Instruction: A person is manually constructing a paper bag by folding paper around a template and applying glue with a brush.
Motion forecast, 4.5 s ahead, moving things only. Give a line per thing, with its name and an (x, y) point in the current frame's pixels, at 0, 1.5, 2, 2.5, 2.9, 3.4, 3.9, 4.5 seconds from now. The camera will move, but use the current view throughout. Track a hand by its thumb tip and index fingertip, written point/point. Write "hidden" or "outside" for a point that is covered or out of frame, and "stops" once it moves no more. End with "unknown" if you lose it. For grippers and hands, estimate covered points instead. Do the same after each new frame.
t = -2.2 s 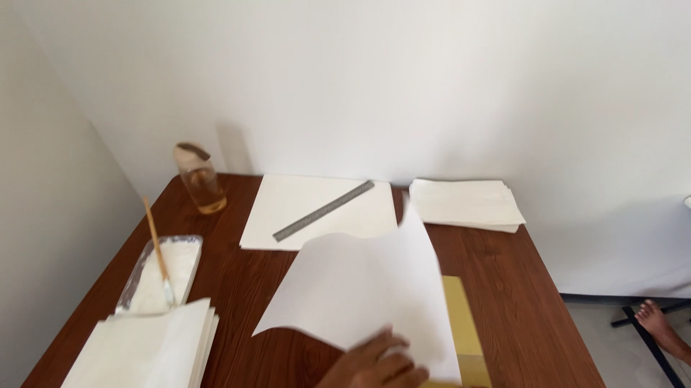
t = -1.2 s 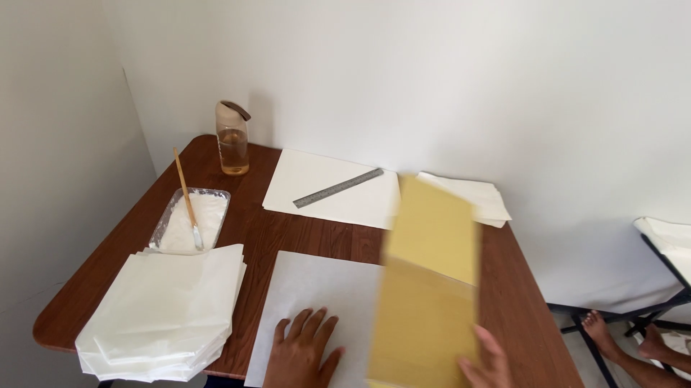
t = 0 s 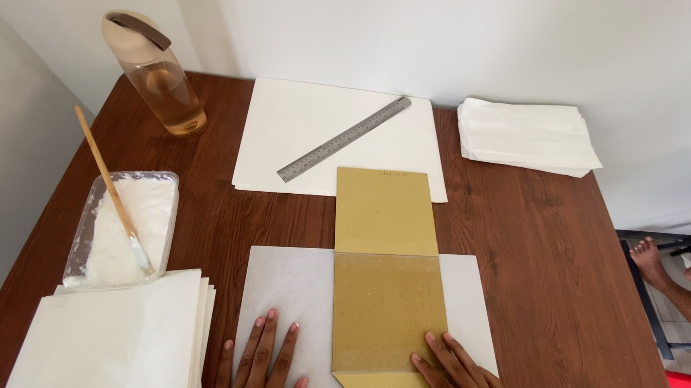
white paper sheet: (318, 323) (317, 322) (315, 330) (389, 338) (394, 335) (390, 351) (383, 360) (387, 368)
yellow cardboard template: (387, 272) (388, 270) (388, 273) (390, 242) (389, 241) (366, 248) stops
left hand: (310, 375)/(293, 323) outside/(260, 363) outside/(265, 373) outside/(391, 354) outside/(406, 362) outside/(388, 316) (377, 352)/(390, 305) (392, 354)/(399, 299)
right hand: (422, 381)/(414, 352) (422, 385)/(417, 350) outside/(416, 352) outside/(431, 352) outside/(416, 361) outside/(411, 369) outside/(405, 380) outside/(407, 375)

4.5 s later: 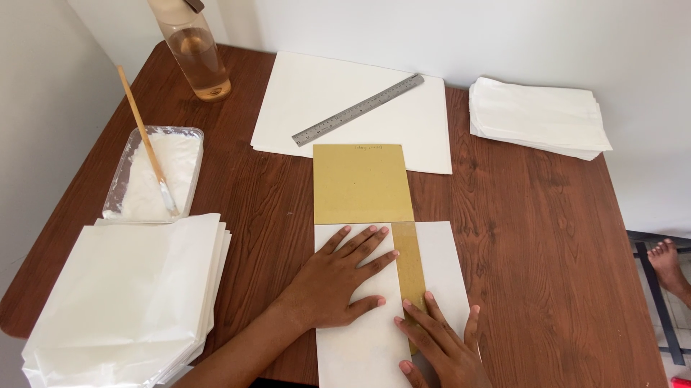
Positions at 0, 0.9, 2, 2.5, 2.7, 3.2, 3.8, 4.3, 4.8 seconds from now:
white paper sheet: (380, 313) (378, 304) (383, 275) (379, 297) (378, 297) (378, 294) (385, 306) (388, 289) (394, 284)
yellow cardboard template: (366, 208) (361, 194) (361, 194) (361, 194) (361, 194) (361, 194) (365, 193) (372, 189) (377, 184)
left hand: (385, 299)/(396, 252) (381, 284)/(393, 240) (334, 241)/(397, 223) (335, 236)/(393, 224) (339, 235)/(396, 221) (340, 232)/(392, 222) (388, 282)/(391, 228) (393, 271)/(394, 229) (395, 271)/(386, 220)
right hand: (401, 357)/(399, 321) (337, 386)/(307, 372) (333, 374)/(306, 297) outside outside (337, 383)/(297, 361) outside/(340, 384) (365, 337)/(365, 321) (367, 332)/(369, 319)

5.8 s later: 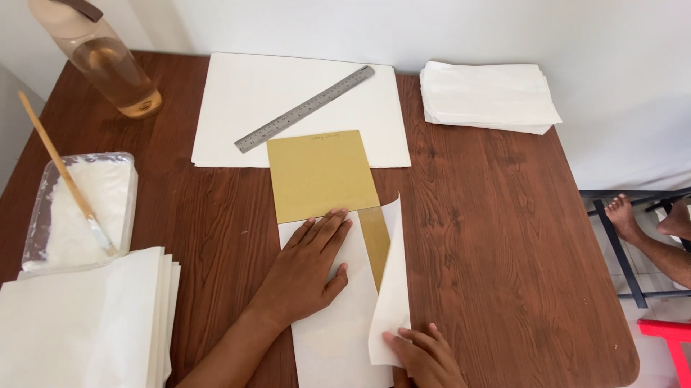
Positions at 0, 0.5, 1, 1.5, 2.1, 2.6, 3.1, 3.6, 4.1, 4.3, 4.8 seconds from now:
white paper sheet: (354, 302) (351, 306) (344, 309) (340, 309) (337, 313) (335, 312) (322, 306) stops
left hand: (345, 264)/(350, 222) (344, 266)/(348, 230) (344, 266)/(349, 218) (340, 265)/(350, 240) (358, 274)/(357, 234) (356, 275)/(352, 246) (353, 262)/(340, 246) (354, 263)/(344, 243) (355, 265)/(350, 234) (348, 258)/(348, 234) (346, 255)/(347, 235)
right hand: (405, 369)/(393, 337) (401, 368)/(420, 344) (387, 355)/(375, 327) outside/(374, 343) (381, 303)/(374, 256) (381, 301)/(372, 255) (365, 318)/(358, 261) outside/(332, 386) outside (385, 326)/(363, 320) outside/(350, 285)

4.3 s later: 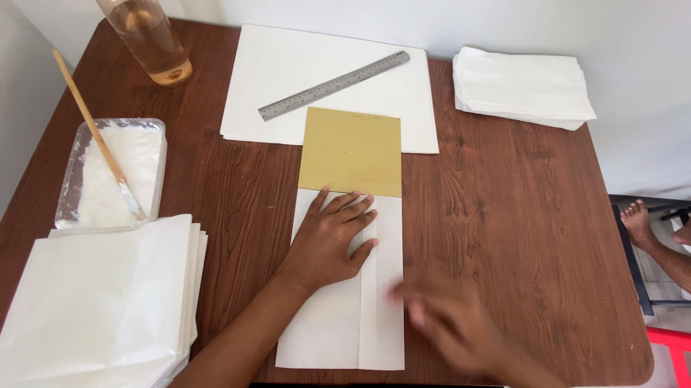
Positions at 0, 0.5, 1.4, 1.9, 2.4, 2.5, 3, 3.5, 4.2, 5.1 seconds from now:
left hand: (373, 239)/(374, 215) (372, 236)/(373, 216) (354, 230)/(374, 214) (344, 230)/(369, 212) (357, 229)/(367, 213) (359, 228)/(367, 214) (356, 225)/(361, 217) (364, 229)/(358, 221) (364, 224)/(355, 218) (359, 235)/(356, 223)
right hand: (415, 306)/(390, 299) (381, 372)/(377, 265) (385, 240)/(389, 190) (377, 370)/(353, 308) outside/(355, 370) (392, 326)/(381, 317) (370, 335)/(368, 255) outside/(342, 362) outside/(260, 376) (385, 365)/(394, 344)

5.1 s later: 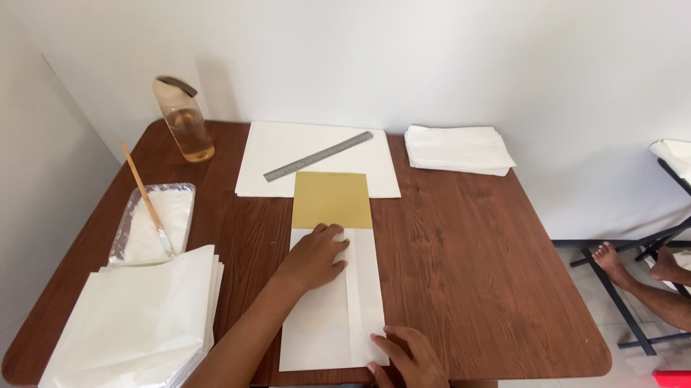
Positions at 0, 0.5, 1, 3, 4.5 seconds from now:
white paper sheet: (335, 296) (342, 303) (346, 302) (319, 254) (346, 290)
wooden glue brush: (148, 200) (148, 200) (148, 200) (142, 146) (393, 205)
left hand: (343, 262)/(340, 254) (341, 266)/(343, 243) (341, 280)/(341, 254) (350, 283)/(354, 260) (351, 310)/(337, 246)
right hand: (370, 360)/(374, 338) (409, 351)/(433, 334) (431, 363)/(426, 340) (131, 139)/(138, 146) (380, 202)/(385, 207)

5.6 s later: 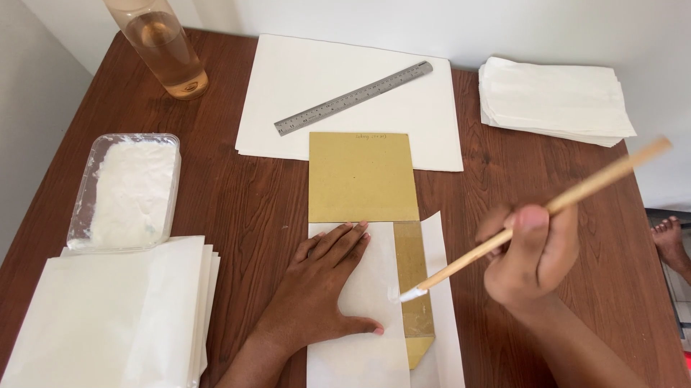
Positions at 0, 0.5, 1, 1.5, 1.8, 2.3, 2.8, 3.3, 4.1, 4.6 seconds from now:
wooden glue brush: (531, 221) (494, 209) (488, 289) (485, 216) (498, 216) (492, 300) (500, 231) (512, 222) (473, 276) (509, 280)
left hand: (383, 331)/(367, 235) (381, 331)/(368, 236) (385, 330)/(367, 235) (385, 338)/(367, 236) (384, 337)/(368, 235) (389, 323)/(368, 236) (388, 355)/(368, 234) stops
right hand: (528, 214)/(506, 225) (483, 206)/(480, 214) (467, 287)/(466, 285) (485, 201)/(473, 220) (482, 212)/(481, 215) (469, 297)/(471, 293) (494, 215)/(482, 235) (492, 218)/(492, 219) (461, 272)/(449, 292) (487, 273)/(477, 269)

